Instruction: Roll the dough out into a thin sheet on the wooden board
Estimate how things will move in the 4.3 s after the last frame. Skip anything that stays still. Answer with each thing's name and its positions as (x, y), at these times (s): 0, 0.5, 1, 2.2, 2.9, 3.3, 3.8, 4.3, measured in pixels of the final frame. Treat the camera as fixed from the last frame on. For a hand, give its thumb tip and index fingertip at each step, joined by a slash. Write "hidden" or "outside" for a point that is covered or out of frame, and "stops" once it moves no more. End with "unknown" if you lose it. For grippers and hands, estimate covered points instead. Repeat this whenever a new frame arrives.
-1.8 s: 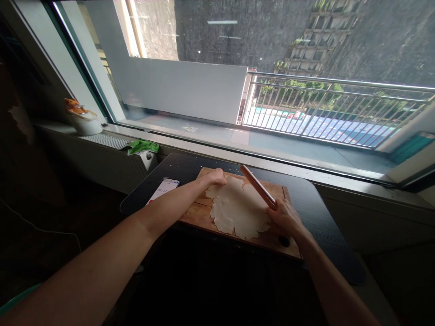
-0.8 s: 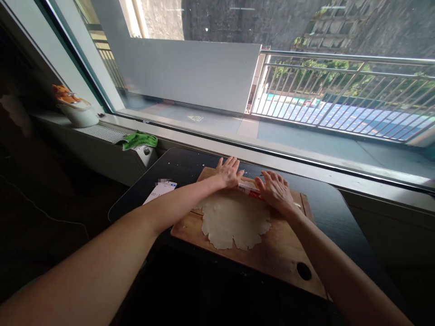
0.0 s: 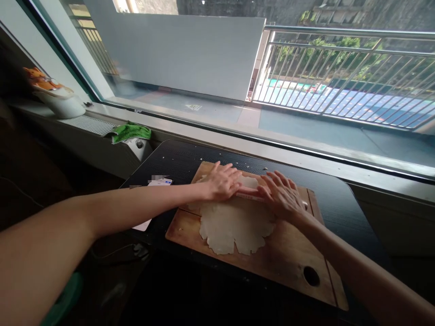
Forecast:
wooden rolling pin: (256, 193) (256, 187) (254, 185) stops
left hand: (239, 181)/(241, 172) (238, 171)/(238, 163) (238, 170)/(239, 164) (238, 171)/(239, 163) (234, 165)/(235, 158) (237, 169)/(238, 162) (238, 167)/(238, 160) (237, 166)/(237, 158)
right hand: (260, 184)/(259, 174) (263, 174)/(266, 169) (263, 173)/(264, 170) (256, 173)/(257, 170) (256, 171)/(258, 168) (255, 174)/(255, 172) (255, 171)/(256, 168) (256, 170)/(257, 166)

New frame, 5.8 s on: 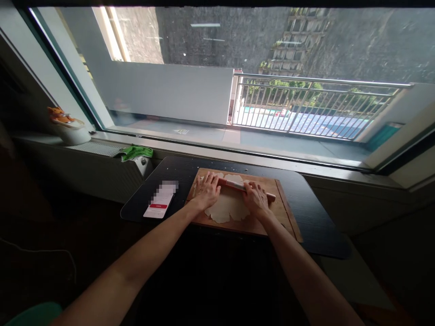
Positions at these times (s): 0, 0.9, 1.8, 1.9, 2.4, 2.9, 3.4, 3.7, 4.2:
wooden rolling pin: (242, 188) (260, 183) (266, 183) stops
sheet of pale dough: (228, 201) (229, 199) (227, 199) (226, 199) (226, 199) (217, 188) (226, 195) (224, 197) (224, 198)
left hand: (218, 186)/(219, 176) (210, 181)/(209, 179) (226, 178)/(220, 176) (227, 178)/(223, 177) (227, 179)/(226, 177) (212, 173)/(209, 173) (206, 192)/(207, 188) (206, 179)/(204, 175) (218, 183)/(214, 172)
right hand: (244, 190)/(242, 184) (266, 192)/(269, 190) (272, 195)/(275, 194) stops

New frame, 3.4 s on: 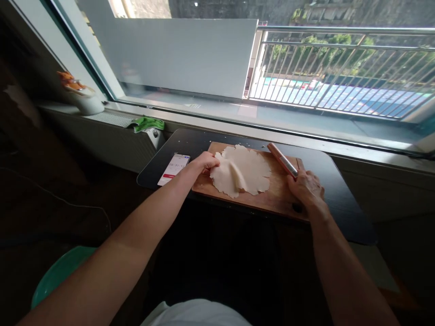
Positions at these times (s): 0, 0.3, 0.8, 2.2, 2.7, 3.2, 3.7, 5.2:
wooden rolling pin: (283, 161) (284, 162) (283, 161) (253, 159) (249, 159) (248, 159) (248, 160) (244, 160)
sheet of pale dough: (240, 171) (237, 171) (238, 171) (246, 141) stops
left hand: (219, 166)/(219, 163) (219, 153)/(217, 149) (232, 158)/(227, 146) (240, 144)/(235, 139) (239, 142)/(234, 136) (237, 144)/(234, 137) (236, 144)/(233, 137) (231, 145)/(228, 138)

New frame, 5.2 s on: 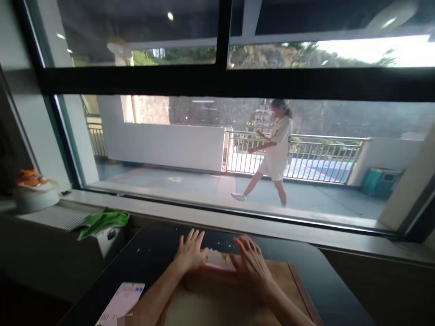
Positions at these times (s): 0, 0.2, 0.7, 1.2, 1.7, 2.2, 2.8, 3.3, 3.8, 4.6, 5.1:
left hand: (206, 248)/(203, 233) (207, 249)/(204, 235) (209, 250)/(205, 237) (211, 244)/(205, 232) (211, 242)/(206, 229) (211, 238)/(205, 226) (207, 251)/(205, 239) (205, 243)/(206, 234) (202, 243)/(204, 233) outside/(210, 315) outside
right hand: (234, 254)/(233, 241) (232, 258)/(231, 245) (232, 256)/(231, 245) (233, 250)/(234, 239) (234, 246)/(235, 237) (233, 247)/(232, 237) (232, 259)/(231, 250) (230, 253)/(231, 247) (234, 250)/(235, 246) (252, 287)/(250, 277) (261, 292)/(258, 285)

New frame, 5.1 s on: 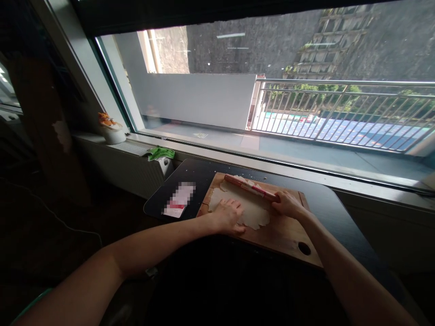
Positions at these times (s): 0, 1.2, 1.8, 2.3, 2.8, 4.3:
left hand: (246, 228)/(241, 213) (240, 220)/(239, 202) (239, 180)/(236, 175) (241, 176)/(236, 171) (242, 175)/(235, 171) (239, 172)/(234, 179)
right hand: (274, 202)/(273, 200) (278, 203)/(275, 202) (256, 185)/(256, 184) (254, 185)/(253, 184) (254, 181)/(254, 180) (255, 178)/(258, 187)

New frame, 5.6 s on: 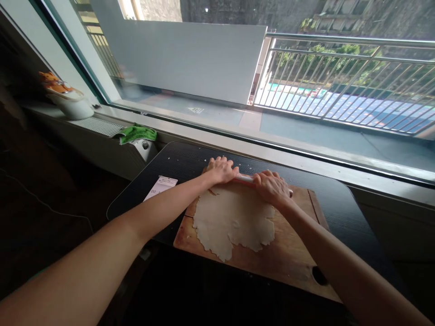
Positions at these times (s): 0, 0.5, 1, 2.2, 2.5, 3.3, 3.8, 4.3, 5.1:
wooden rolling pin: (251, 182) (250, 182) (250, 179) (250, 189) (250, 179) (257, 196) (262, 190) (271, 197) (257, 189)
sheet of pale dough: (233, 218) (233, 218) (233, 218) (233, 218) (233, 218) (230, 219) (232, 213) (233, 218) (239, 225)
left hand: (237, 166)/(230, 167) (237, 167)/(232, 158) (237, 163)/(233, 152) (241, 176)/(241, 165) (241, 157)/(237, 148) (204, 189)/(203, 179) (215, 191)/(211, 181) (211, 201)/(210, 197) (246, 200)/(247, 183)
right hand: (256, 175)/(254, 179) (253, 178)/(256, 174) (255, 171)/(259, 170) (253, 182)/(251, 176) (259, 165)/(263, 159) (282, 219)/(281, 215) (280, 228)/(278, 221) (278, 235)/(277, 234) (272, 222)/(272, 216)

